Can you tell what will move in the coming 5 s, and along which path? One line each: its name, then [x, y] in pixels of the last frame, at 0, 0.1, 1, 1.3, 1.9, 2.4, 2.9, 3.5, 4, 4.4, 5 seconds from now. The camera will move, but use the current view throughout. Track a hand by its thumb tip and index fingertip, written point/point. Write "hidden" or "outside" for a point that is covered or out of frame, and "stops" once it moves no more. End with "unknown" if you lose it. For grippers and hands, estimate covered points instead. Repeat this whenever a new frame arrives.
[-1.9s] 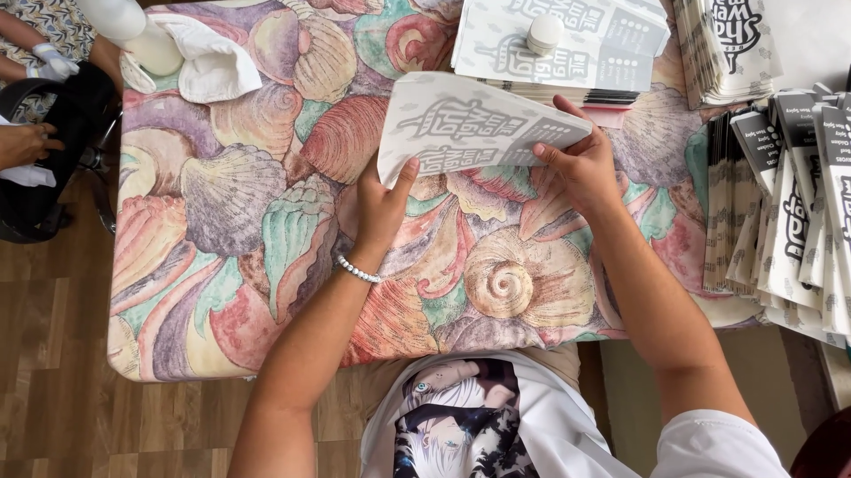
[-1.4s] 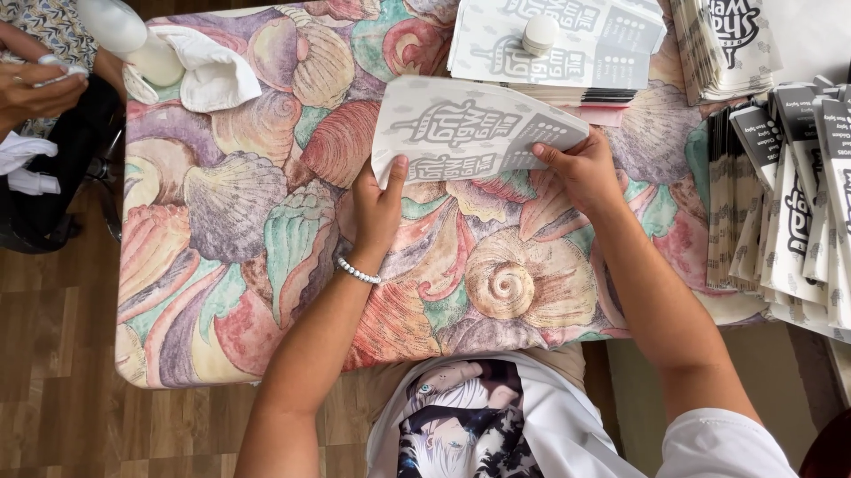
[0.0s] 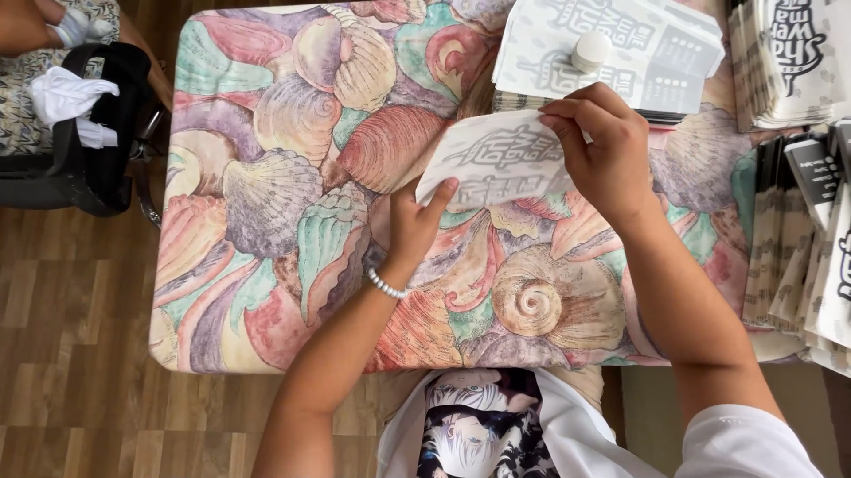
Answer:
white printed shawarma paper wrapper: [508, 159] [512, 181] [512, 279] [517, 280] [509, 282] [507, 283] [505, 285] [504, 283] [504, 286] [506, 286] [516, 287]
left hand: [453, 184]/[456, 175] [462, 216]/[462, 207] [449, 216]/[447, 214] [450, 215]/[444, 215] [444, 215]/[443, 215] [429, 218]/[439, 217] [430, 217]/[441, 220] [433, 221]/[436, 224] [434, 220]/[438, 229] [413, 222]/[431, 216] [448, 251]/[461, 225]
right hand: [550, 111]/[545, 112] [554, 125]/[553, 122] [511, 217]/[502, 215] [535, 216]/[530, 215] [497, 218]/[501, 219] [504, 221]/[492, 216] [504, 228]/[480, 219] [502, 232]/[487, 226] [493, 228]/[463, 223] [498, 231]/[464, 227] [552, 219]/[547, 235]

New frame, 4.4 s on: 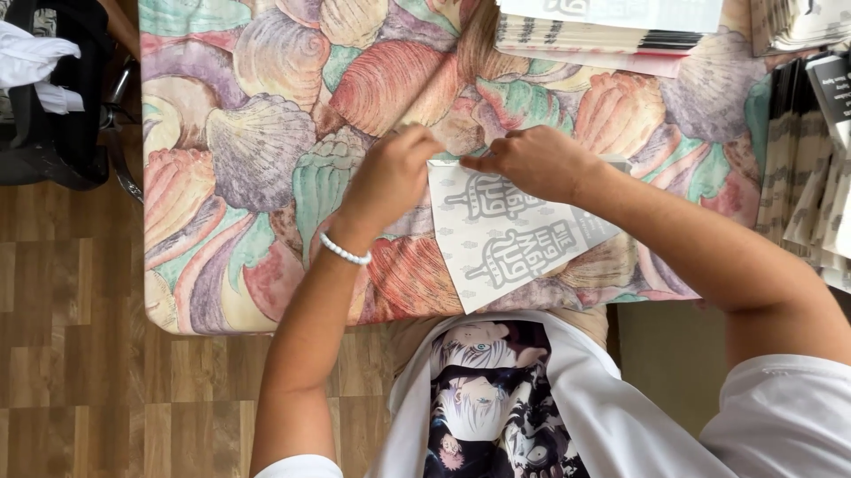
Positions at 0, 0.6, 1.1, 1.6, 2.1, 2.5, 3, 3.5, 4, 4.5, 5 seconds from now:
left hand: [419, 164]/[438, 158] [458, 192]/[471, 165] [461, 193]/[474, 164] [465, 193]/[494, 161] [472, 190]/[498, 164] [480, 186]/[498, 159] [489, 178]/[522, 161] [492, 184]/[520, 161] [472, 189]/[491, 162] [533, 161]/[542, 152] [537, 154]/[542, 157]
right hand: [510, 168]/[474, 166] [566, 153]/[560, 171] [601, 150]/[585, 164] [589, 169]/[566, 167] [588, 170]/[554, 164] [587, 167]/[556, 162] [588, 168]/[596, 176] [586, 165]/[577, 165] [628, 181]/[612, 168] [610, 149]/[594, 137] [614, 138]/[592, 134]

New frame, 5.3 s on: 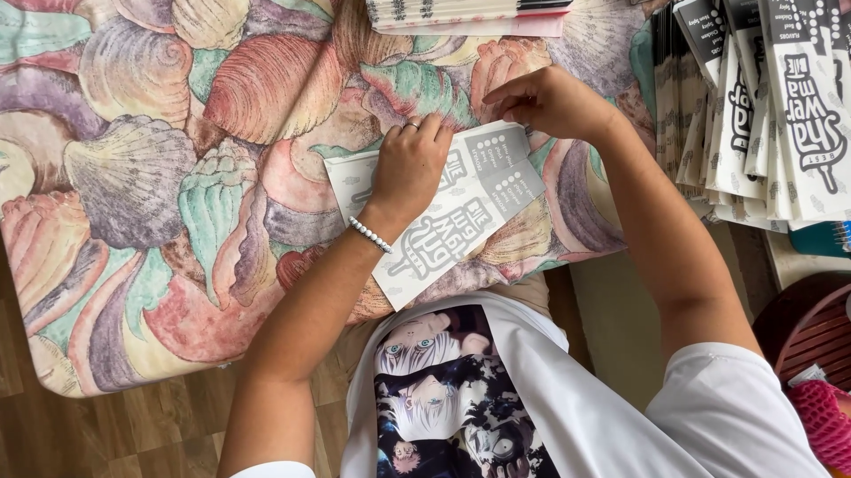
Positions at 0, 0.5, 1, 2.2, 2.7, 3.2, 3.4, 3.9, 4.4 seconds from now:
white printed shawarma paper wrapper: [436, 204] [436, 209] [429, 213] [446, 205] [430, 78] [494, 141] [476, 149] [465, 126] [472, 143]
left hand: [436, 139]/[442, 142] [440, 158]/[445, 142] [372, 177]/[379, 152] [426, 168]/[426, 152] [398, 131]/[394, 105] [337, 133]/[359, 99] [400, 154]/[385, 129] [370, 142]/[370, 133] [383, 175]/[393, 171]
right hand: [517, 110]/[486, 104] [504, 138]/[478, 134] [500, 144]/[500, 148] [519, 139]/[531, 100] [502, 122]/[516, 74] [512, 83]/[525, 73] [472, 97]/[485, 95] [445, 172]/[443, 175] [429, 209]/[425, 201]

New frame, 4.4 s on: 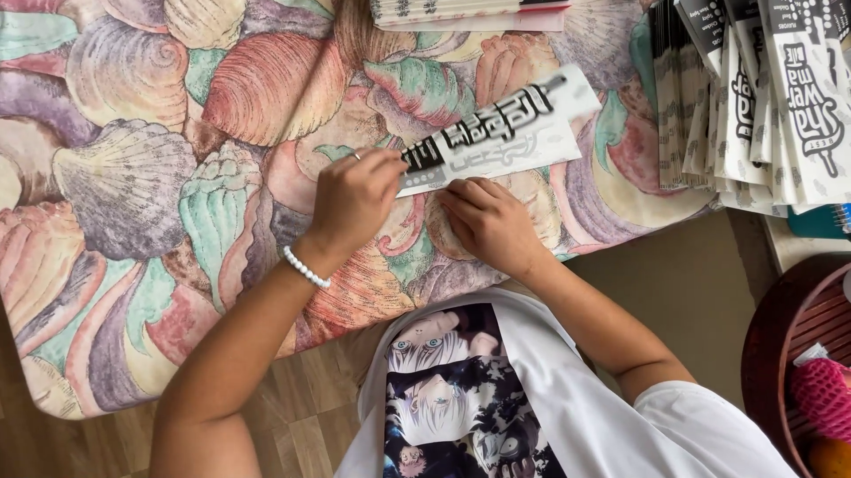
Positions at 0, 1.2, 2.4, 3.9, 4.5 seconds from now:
left hand: [394, 174]/[404, 170] [404, 196]/[406, 195] [398, 196]/[406, 192] [414, 205]/[438, 189] [405, 202]/[433, 185]
right hand: [446, 206]/[441, 198] [441, 183]/[437, 183] [509, 176]/[505, 173] [469, 186]/[464, 186] [532, 168]/[526, 170]

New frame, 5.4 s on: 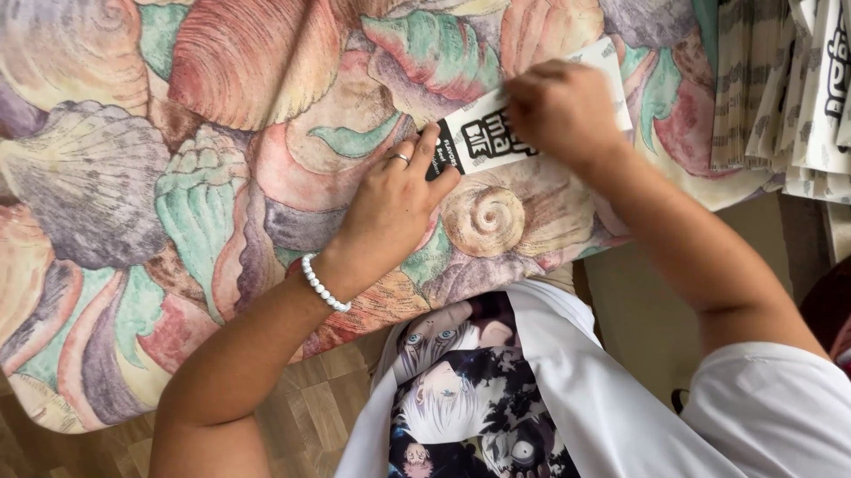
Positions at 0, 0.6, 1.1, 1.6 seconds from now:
left hand: [419, 202]/[441, 177] [432, 193]/[471, 170] [421, 184]/[433, 164] [407, 185]/[419, 164]
right hand: [516, 78]/[495, 98] [536, 171]/[523, 159] [573, 144]/[551, 108] [558, 91]/[537, 75]

